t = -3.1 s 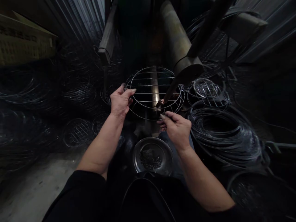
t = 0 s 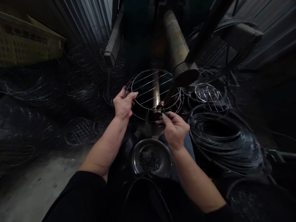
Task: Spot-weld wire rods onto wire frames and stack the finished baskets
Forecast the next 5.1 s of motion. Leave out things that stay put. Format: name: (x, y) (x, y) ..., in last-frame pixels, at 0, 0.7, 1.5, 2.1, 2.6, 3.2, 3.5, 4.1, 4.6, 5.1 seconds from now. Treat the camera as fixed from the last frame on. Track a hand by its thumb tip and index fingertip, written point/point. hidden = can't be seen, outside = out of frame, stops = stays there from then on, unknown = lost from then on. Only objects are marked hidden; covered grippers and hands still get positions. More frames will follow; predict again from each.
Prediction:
left hand: (137, 92)/(128, 84) (138, 90)/(130, 84) (129, 95)/(125, 95) (133, 90)/(127, 86) (132, 93)/(126, 88) (135, 92)/(128, 87) (135, 91)/(128, 86) (136, 90)/(129, 86) (135, 91)/(128, 87) (133, 84)/(129, 85)
right hand: (163, 114)/(163, 115) (164, 111)/(163, 112) (152, 153)/(148, 151) (157, 169)/(151, 168) (163, 116)/(161, 114) (162, 114)/(161, 113) (162, 113)/(162, 113) (163, 110)/(164, 111) (163, 109)/(165, 109) (150, 161)/(147, 158)

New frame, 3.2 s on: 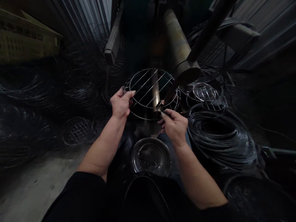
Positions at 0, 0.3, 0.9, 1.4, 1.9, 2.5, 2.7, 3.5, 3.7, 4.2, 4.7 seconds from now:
round wire basket frame: (152, 94) (152, 93) (153, 92) (152, 94) (151, 96) (147, 100) (147, 100) (145, 101) (146, 100) (151, 97) (152, 94)
short wire rod: hidden hidden hidden hidden hidden hidden hidden (174, 129) (158, 114) (162, 113) (162, 112)
left hand: (135, 91)/(128, 86) (135, 90)/(128, 85) (136, 89)/(129, 85) (135, 90)/(128, 86) (133, 83)/(129, 84) (129, 94)/(122, 93) (129, 96)/(122, 95) (126, 98)/(118, 94) (127, 98)/(119, 96) (134, 95)/(126, 89) (135, 92)/(127, 85)
right hand: (162, 113)/(161, 112) (163, 112)/(162, 112) (163, 109)/(164, 109) (163, 108)/(165, 108) (150, 159)/(147, 156) (153, 167)/(150, 163) (155, 160)/(152, 160) (174, 131)/(173, 127) (159, 117)/(155, 117) (163, 114)/(162, 113) (163, 113)/(163, 112)

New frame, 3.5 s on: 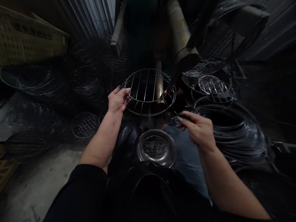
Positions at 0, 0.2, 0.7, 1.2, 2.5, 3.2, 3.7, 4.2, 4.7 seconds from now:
round wire basket frame: (149, 92) (149, 91) (154, 87) (156, 85) (158, 86) (154, 89) (154, 88) (154, 88) (156, 86)
short wire rod: (176, 117) (161, 103) (165, 102) (165, 101) (167, 101) hidden hidden hidden hidden
short wire rod: hidden hidden hidden hidden hidden hidden (189, 144) (188, 134) (164, 101)
left hand: (130, 89)/(122, 86) (131, 89)/(124, 88) (138, 86)/(130, 81) (139, 83)/(131, 77) (140, 81)/(132, 77) (135, 84)/(129, 80) (135, 86)/(129, 80) (136, 86)/(129, 80) (139, 87)/(129, 79)
right hand: (176, 119)/(176, 116) (162, 106)/(159, 106) (165, 102)/(165, 103) (166, 102)/(166, 102) (169, 103)/(169, 99) (159, 152)/(152, 151) (191, 144)/(189, 140) (187, 134)/(182, 132) (168, 103)/(164, 102)

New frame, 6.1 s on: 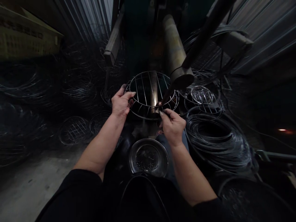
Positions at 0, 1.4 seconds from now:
round wire basket frame: (152, 94) (148, 117)
left hand: (134, 92)/(126, 83) (125, 121)/(123, 105)
right hand: (161, 112)/(160, 111) (174, 144)/(175, 137)

